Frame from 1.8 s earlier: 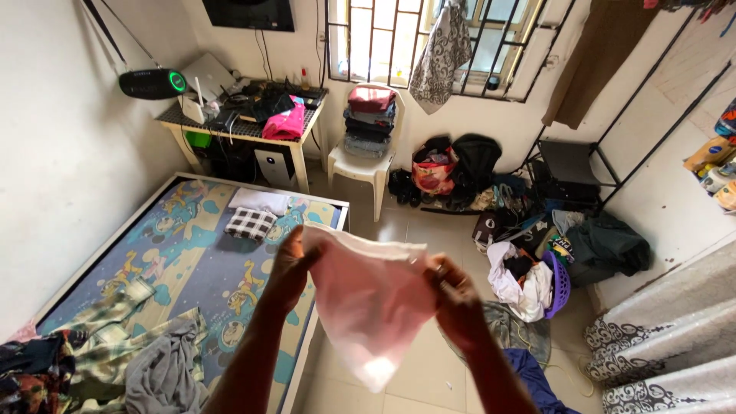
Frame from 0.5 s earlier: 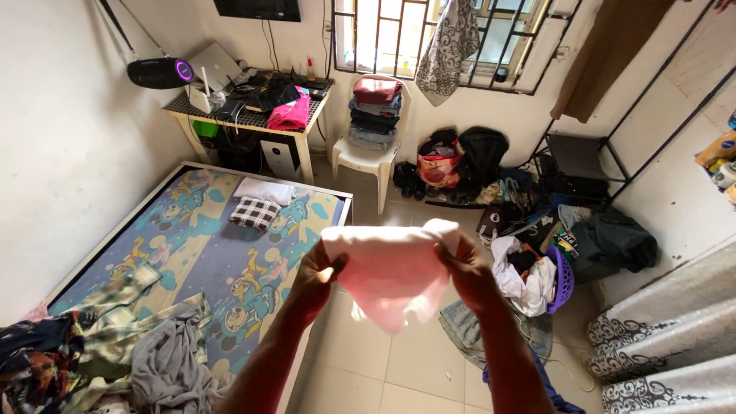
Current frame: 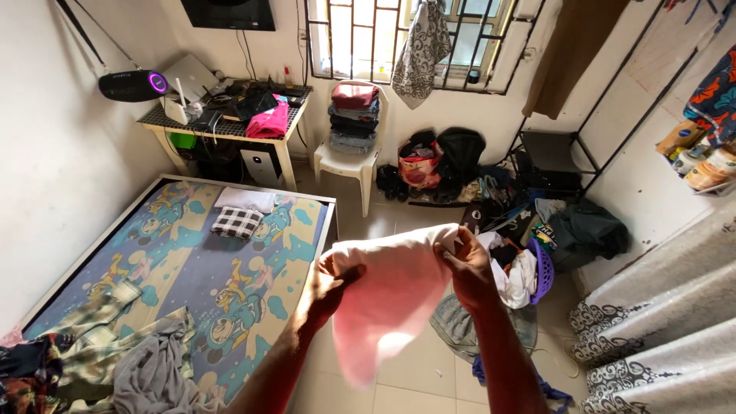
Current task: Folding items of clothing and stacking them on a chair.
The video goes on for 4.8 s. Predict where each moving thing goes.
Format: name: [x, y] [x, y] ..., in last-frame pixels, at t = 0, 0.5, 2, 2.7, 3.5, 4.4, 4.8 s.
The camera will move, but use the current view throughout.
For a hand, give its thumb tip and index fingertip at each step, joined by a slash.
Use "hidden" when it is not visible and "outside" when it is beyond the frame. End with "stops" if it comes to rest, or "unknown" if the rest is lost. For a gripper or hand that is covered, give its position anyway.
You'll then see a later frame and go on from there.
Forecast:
pale pink garment: [383, 296] [383, 321] [384, 305] [369, 271] [367, 287] [359, 278] [364, 267]
left hand: [363, 269]/[357, 272] [353, 279]/[349, 275] [339, 272]/[338, 257] [324, 276]/[324, 259] [323, 258]/[307, 263] [321, 255]/[323, 247] [333, 239]/[326, 237]
right hand: [437, 248]/[438, 237] [442, 258]/[434, 263] [423, 263]/[416, 258] [433, 232]/[431, 214] [408, 259]/[408, 234] [406, 240]/[404, 242] [413, 226]/[413, 225]

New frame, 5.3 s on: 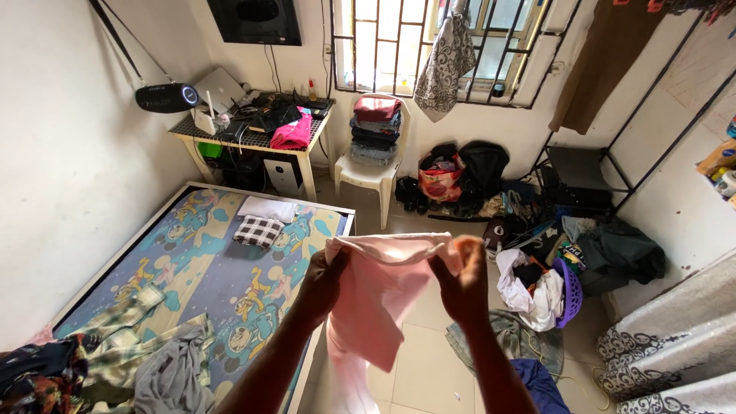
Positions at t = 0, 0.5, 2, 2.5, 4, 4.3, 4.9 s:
pale pink garment: [375, 293] [349, 319] [408, 280] [378, 322] [362, 324] [356, 315] [349, 309]
left hand: [343, 252]/[353, 264] [331, 270]/[342, 281] [421, 305]/[419, 265] [347, 311]/[347, 306] [338, 296]/[335, 276] [304, 280]/[312, 280] [294, 291]/[286, 269]
right hand: [431, 258]/[447, 250] [389, 283]/[391, 278] [395, 270]/[401, 255] [425, 305]/[424, 288] [411, 303]/[390, 305] [407, 278]/[398, 279] [379, 293]/[398, 239]

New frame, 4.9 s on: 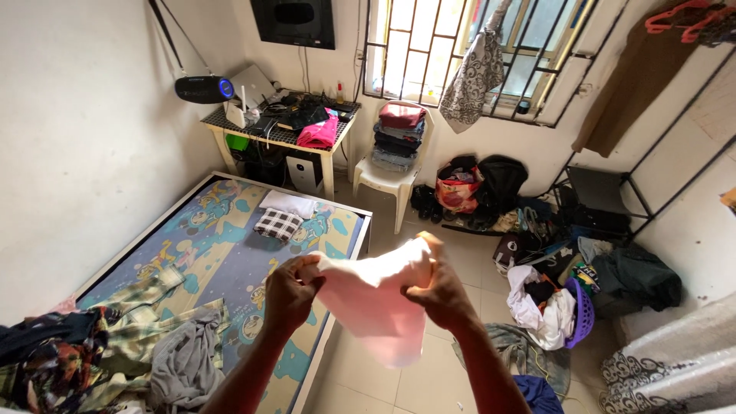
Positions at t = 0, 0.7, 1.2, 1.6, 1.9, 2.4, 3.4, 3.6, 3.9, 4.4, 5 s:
pale pink garment: [375, 299] [321, 313] [359, 347] [355, 347] [352, 335] [384, 342] [378, 336] [371, 323] [365, 345] [360, 352] [363, 343]
left hand: [324, 278]/[317, 257] [282, 262]/[290, 263] [316, 287]/[319, 297] [327, 299]/[319, 299] [321, 299]/[321, 302] [338, 309]/[321, 291] [333, 307]/[323, 291] [319, 274]/[332, 274] [328, 308]/[319, 298] [312, 335]/[325, 293] [317, 301]/[310, 297]
right hand: [405, 286]/[427, 236] [378, 275]/[374, 280] [414, 306]/[410, 308] [393, 339]/[423, 309] [386, 343]/[411, 301] [413, 315]/[415, 282] [422, 301]/[416, 295] [437, 277]/[420, 280] [425, 318]/[424, 314] [418, 338]/[412, 329] [425, 331]/[420, 316]

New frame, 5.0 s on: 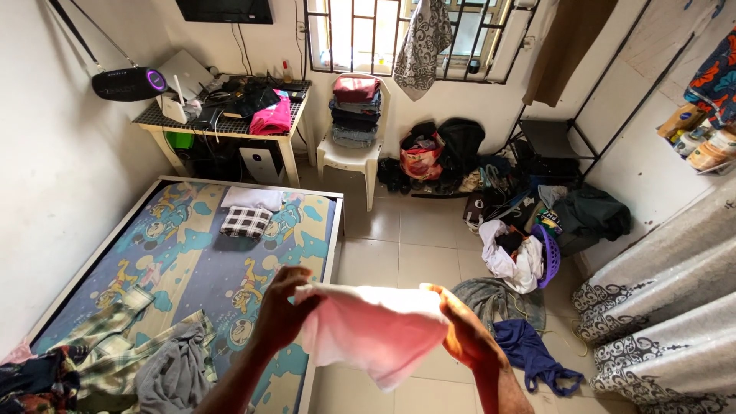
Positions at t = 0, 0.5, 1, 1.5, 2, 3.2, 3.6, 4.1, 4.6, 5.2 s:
pale pink garment: [375, 329] [376, 312] [411, 326] [391, 298] [387, 307] [347, 314] [339, 304] [369, 323] [424, 293] [400, 271]
left hand: [321, 296]/[312, 294] [308, 262]/[304, 287] [350, 312]/[348, 299] [320, 295]/[333, 286] [324, 300]/[324, 292] [298, 331]/[299, 284] [285, 292]/[276, 278] [317, 301]/[313, 296] [374, 299]/[392, 316] [388, 283]/[399, 287]
right hand: [435, 305]/[424, 292] [431, 300]/[426, 287] [458, 270]/[443, 271] [437, 318]/[440, 262] [435, 292]/[430, 274] [393, 324]/[416, 284] [384, 313]/[397, 289] [422, 317]/[411, 299] [431, 303]/[429, 287] [453, 289]/[422, 265]

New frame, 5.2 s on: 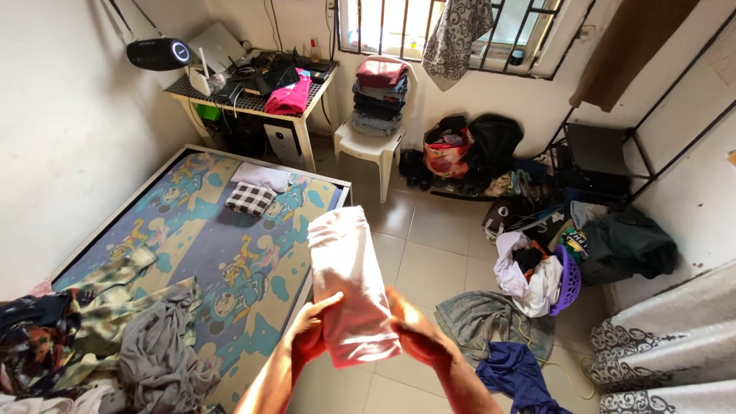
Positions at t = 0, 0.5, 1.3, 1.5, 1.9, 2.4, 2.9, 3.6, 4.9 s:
pale pink garment: [350, 286] [335, 238] [271, 187] [273, 180] [299, 173] [322, 162] [301, 163] [261, 163] [266, 162]
left hand: [337, 296]/[356, 300] [323, 262]/[335, 253] [228, 178]/[235, 185] [223, 174]/[227, 180] [240, 161]/[246, 169] [274, 154]/[282, 167] [256, 156]/[261, 171] [238, 149]/[230, 156] [251, 153]/[245, 154]
right hand: [387, 323]/[375, 284] [403, 275]/[361, 259] [306, 194]/[303, 190] [306, 184]/[303, 181] [337, 167]/[334, 169] [355, 153]/[351, 157] [333, 151]/[330, 156] [296, 155]/[293, 163] [290, 162]/[294, 176]

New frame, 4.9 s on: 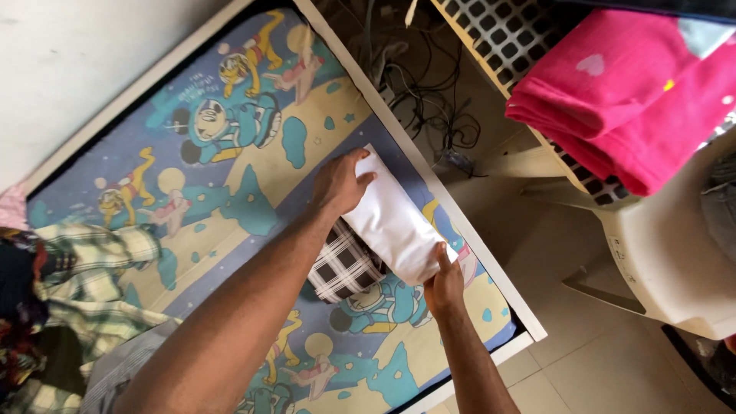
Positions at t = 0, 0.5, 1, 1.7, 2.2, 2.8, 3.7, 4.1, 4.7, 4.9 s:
pale pink garment: [396, 221] [397, 201] [397, 196] [395, 214] stops
left hand: [376, 177]/[365, 155] [404, 205]/[395, 169] [409, 206]/[390, 166] [390, 181]/[379, 165] [236, 225]/[298, 200] outside/[186, 322] outside outside outside outside
right hand: [445, 244]/[435, 244] [395, 235]/[420, 206] [393, 234]/[415, 206] [393, 233]/[417, 205] [479, 211]/[432, 198] [395, 269]/[339, 268] outside outside outside outside

